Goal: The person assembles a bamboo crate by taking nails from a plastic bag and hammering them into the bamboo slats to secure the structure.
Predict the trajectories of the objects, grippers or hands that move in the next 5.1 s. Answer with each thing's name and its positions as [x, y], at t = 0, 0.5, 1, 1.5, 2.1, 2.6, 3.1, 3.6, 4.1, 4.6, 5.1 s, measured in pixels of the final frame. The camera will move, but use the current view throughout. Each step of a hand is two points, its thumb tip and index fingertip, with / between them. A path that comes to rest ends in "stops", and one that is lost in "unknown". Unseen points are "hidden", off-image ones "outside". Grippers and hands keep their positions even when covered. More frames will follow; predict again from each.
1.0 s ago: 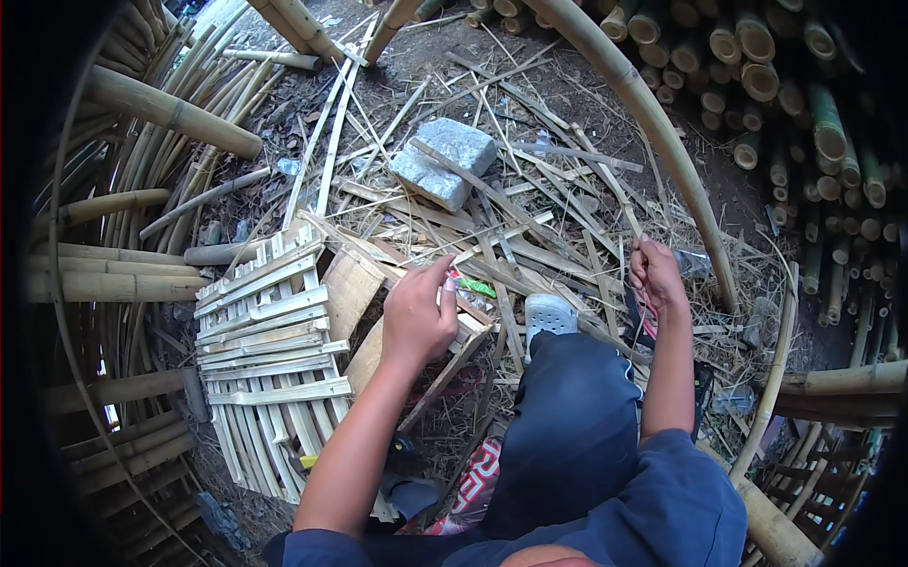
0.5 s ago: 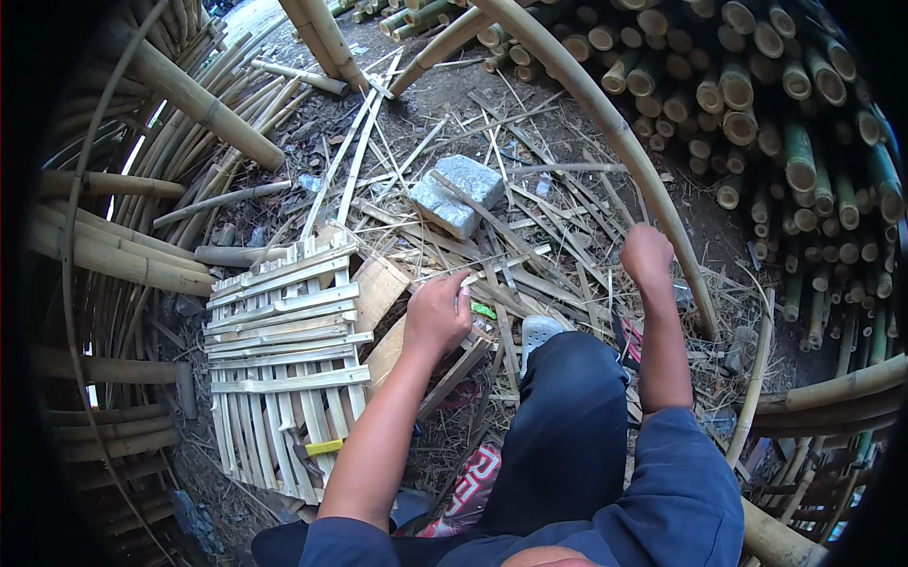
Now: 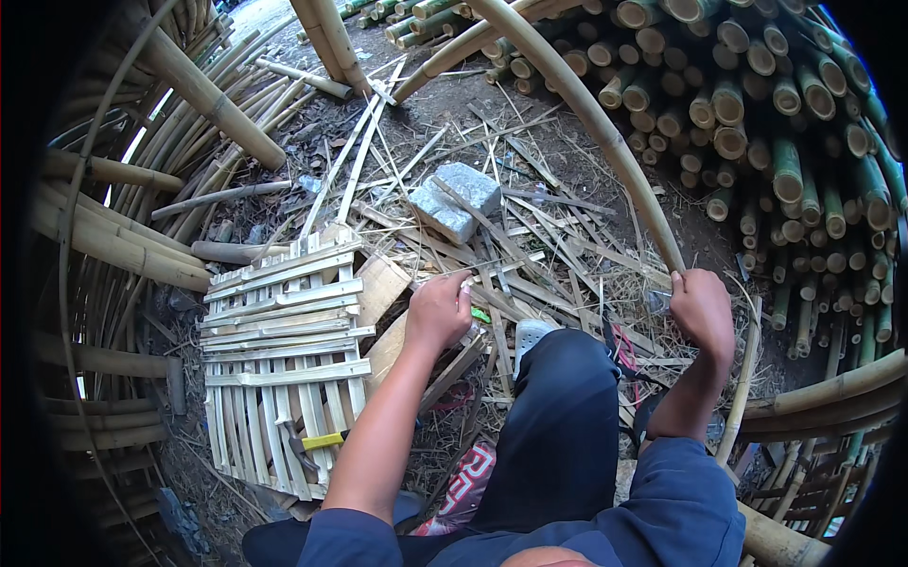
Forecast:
long thin bamboo slat: [627, 262] [492, 111] [471, 122] [479, 127] [497, 199] [505, 196] [502, 168] [496, 197] [287, 236] [263, 401] [261, 398]
left hand: [464, 292]/[464, 274] [461, 291]/[463, 277] [461, 292]/[462, 277] [465, 292]/[463, 277] [465, 290]/[464, 275] [464, 289]/[464, 274] [461, 288]/[462, 274] [461, 289]/[462, 274] [336, 323]/[310, 267] [268, 456]/[246, 434] [286, 441]/[255, 409]
right hand: [675, 274]/[679, 291] [541, 204]/[549, 207] [522, 225]/[531, 226] [525, 239]/[533, 238] [535, 258]/[543, 261] [538, 266]/[544, 271] [542, 255]/[549, 261] [547, 240]/[553, 254] [476, 247]/[514, 287] [336, 375]/[365, 393] [336, 373]/[369, 391]

